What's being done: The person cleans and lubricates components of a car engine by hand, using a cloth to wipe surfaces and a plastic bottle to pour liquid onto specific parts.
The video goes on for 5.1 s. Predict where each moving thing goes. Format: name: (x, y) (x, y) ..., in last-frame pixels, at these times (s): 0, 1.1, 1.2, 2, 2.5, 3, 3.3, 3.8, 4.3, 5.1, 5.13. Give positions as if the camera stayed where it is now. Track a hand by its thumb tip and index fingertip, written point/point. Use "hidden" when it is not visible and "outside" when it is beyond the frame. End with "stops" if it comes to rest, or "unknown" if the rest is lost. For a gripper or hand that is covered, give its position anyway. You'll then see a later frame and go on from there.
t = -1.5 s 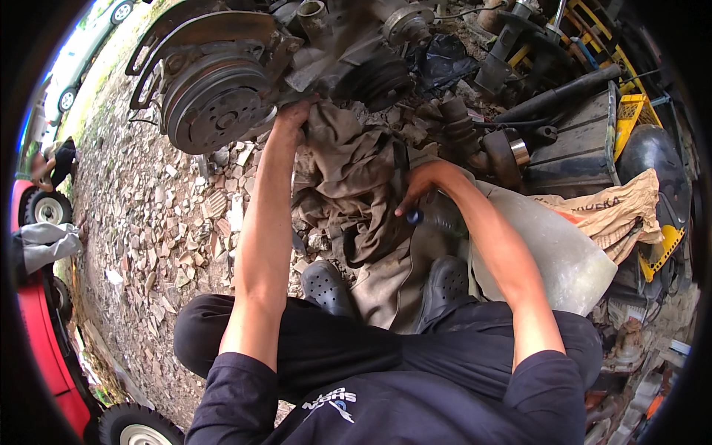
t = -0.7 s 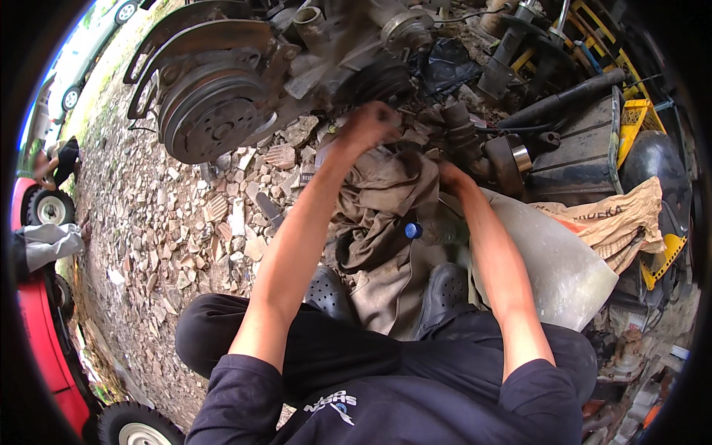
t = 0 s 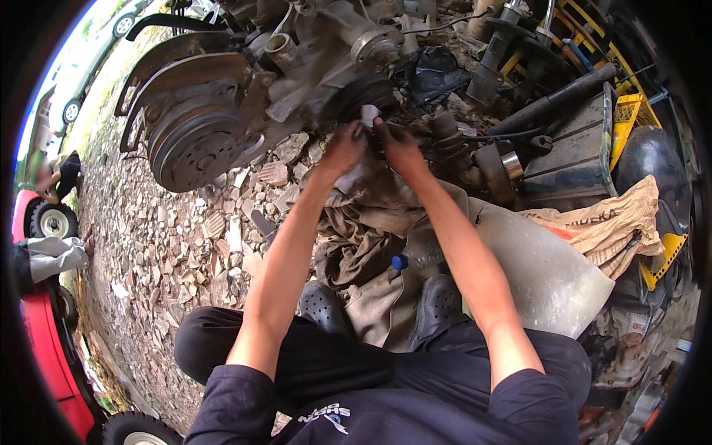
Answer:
left hand: (371, 134)/(363, 131) (373, 104)/(360, 114) (374, 104)/(361, 113) (372, 98)/(371, 115) (369, 99)/(355, 114) (369, 99)/(363, 113) (369, 99)/(361, 113) (362, 103)/(351, 110) (365, 102)/(357, 114) (349, 114)/(358, 127) (350, 112)/(356, 127)
right hand: (378, 127)/(380, 134) (365, 150)/(375, 122) (365, 151)/(376, 123) (387, 138)/(383, 129) (391, 135)/(389, 134) (372, 143)/(377, 123) (360, 142)/(362, 131) (399, 135)/(392, 137) (368, 146)/(379, 125) (362, 155)/(367, 136) (366, 152)/(369, 133)

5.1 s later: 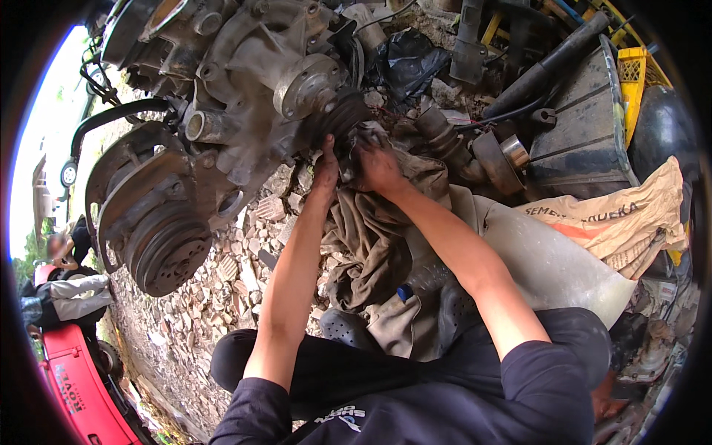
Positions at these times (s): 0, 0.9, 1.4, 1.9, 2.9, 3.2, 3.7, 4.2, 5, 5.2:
left hand: (326, 133)/(340, 142) (318, 134)/(341, 134) (341, 115)/(332, 127) (313, 135)/(338, 140) (339, 111)/(350, 119) (330, 117)/(337, 128) (328, 121)/(335, 129) (325, 122)/(330, 129) (353, 111)/(333, 142) (339, 122)/(325, 152)
right hand: (354, 170)/(353, 149) (347, 161)/(345, 155) (346, 169)/(353, 146) (362, 133)/(350, 134) (365, 159)/(367, 140) (353, 164)/(356, 157) (389, 139)/(384, 139) (345, 158)/(345, 158) (349, 165)/(343, 154) (350, 169)/(349, 150)

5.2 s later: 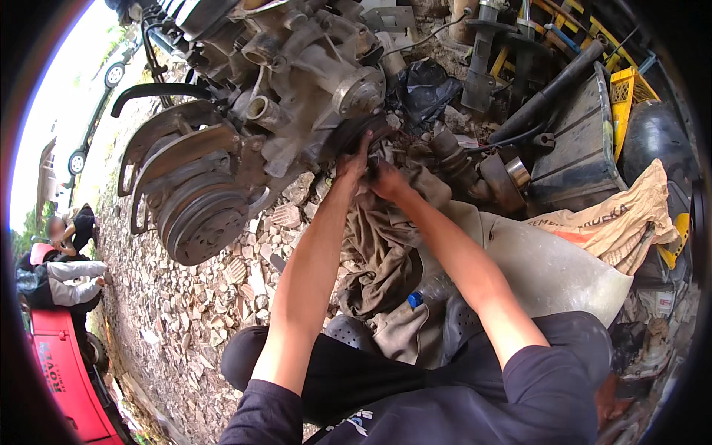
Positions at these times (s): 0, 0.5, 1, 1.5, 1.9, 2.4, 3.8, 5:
brown cloth with white lining: (376, 238) (383, 233) (391, 236) (387, 241) (386, 239) (388, 243) (387, 243) (345, 246)
left hand: (372, 134)/(352, 162) (370, 135)/(359, 142) (361, 144)/(377, 154) (366, 128)/(364, 142) (373, 129)/(366, 136) (374, 129)/(369, 134) (382, 173)/(369, 177) (304, 241)/(291, 238)
right hand: (374, 181)/(374, 163) (392, 168)/(384, 167) (389, 156)/(381, 156) (391, 174)/(389, 149) (395, 162)/(389, 139) (378, 177)/(383, 167) (377, 174)/(381, 164) (440, 289)/(417, 266)

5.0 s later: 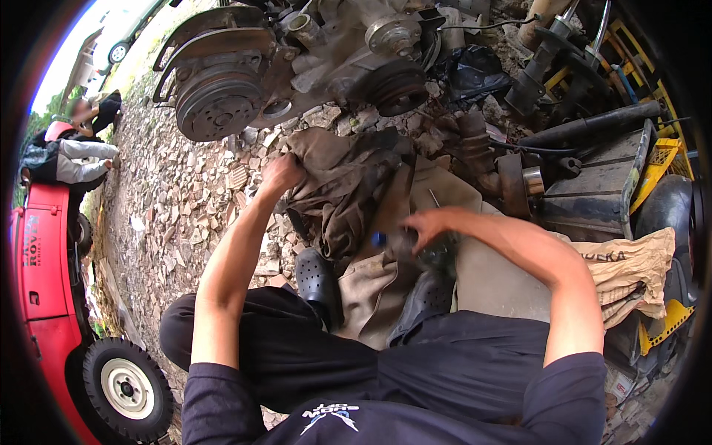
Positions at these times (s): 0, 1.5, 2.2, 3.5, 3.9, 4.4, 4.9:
brown cloth with white lining: (340, 187) (352, 176) stops
clear plastic bottle with blue cap: (421, 247) (404, 152) (411, 122) (440, 75) (470, 63) (436, 35) (445, 38)
thin silver pen-like tool: (434, 199) (459, 133) hidden (441, 69) (450, 47) (431, 28) (441, 31)
left hand: (302, 168)/(291, 163) (426, 163)/(413, 128) (434, 130)/(420, 88) (446, 79)/(407, 60) (431, 94)/(411, 83) (419, 95)/(403, 75) (416, 96)/(401, 80)
right hand: (413, 256)/(401, 228) (460, 149)/(460, 150) (486, 101)/(491, 103) (445, 101)/(433, 77) (463, 75)/(464, 53) (460, 51)/(449, 35) (468, 53)/(459, 39)

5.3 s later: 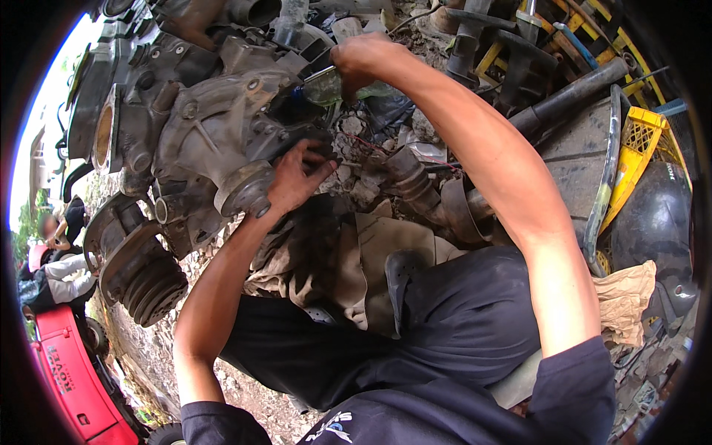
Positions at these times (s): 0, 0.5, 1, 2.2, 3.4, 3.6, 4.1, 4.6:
clear plastic bottle with blue cap: (336, 88) (355, 94) (332, 86) (318, 204) (330, 188) stops
thin silver pen-like tool: (318, 73) (323, 78) (312, 68) (354, 54) (340, 102) (338, 107) (328, 110) (325, 104)
left hand: (336, 165)/(318, 145) (327, 156)/(311, 141) (334, 151)/(319, 140) (301, 171)/(283, 173) (316, 175)/(301, 158) (313, 175)/(301, 157) (308, 172)/(296, 156) (308, 164)/(296, 152)
right hand: (356, 100)/(352, 74) (359, 109)/(358, 82) (352, 77)/(346, 67) (330, 49)/(339, 74) (324, 101)/(326, 104) (318, 102)/(319, 107) (315, 98)/(314, 103) (307, 99)/(305, 101)

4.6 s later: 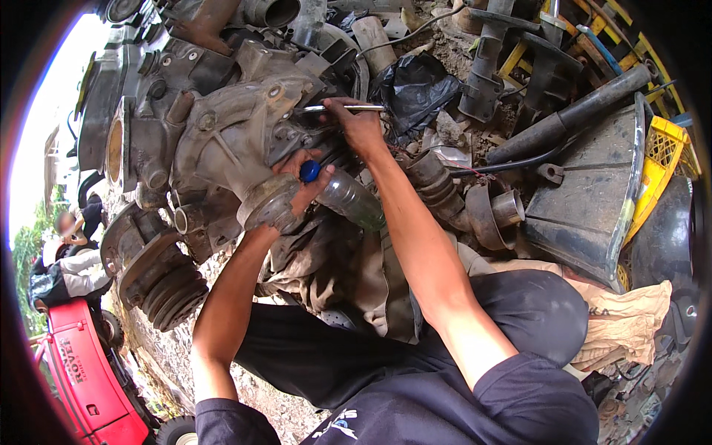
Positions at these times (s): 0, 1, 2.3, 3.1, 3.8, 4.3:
thin silver pen-like tool: (346, 108) (365, 99) (356, 103) (340, 116) (344, 112) (378, 100)
right hand: (327, 103)/(325, 105) (351, 91)/(354, 83) (338, 97)/(336, 90) (323, 110)/(321, 104) (326, 109)/(323, 102) (361, 89)/(362, 82)

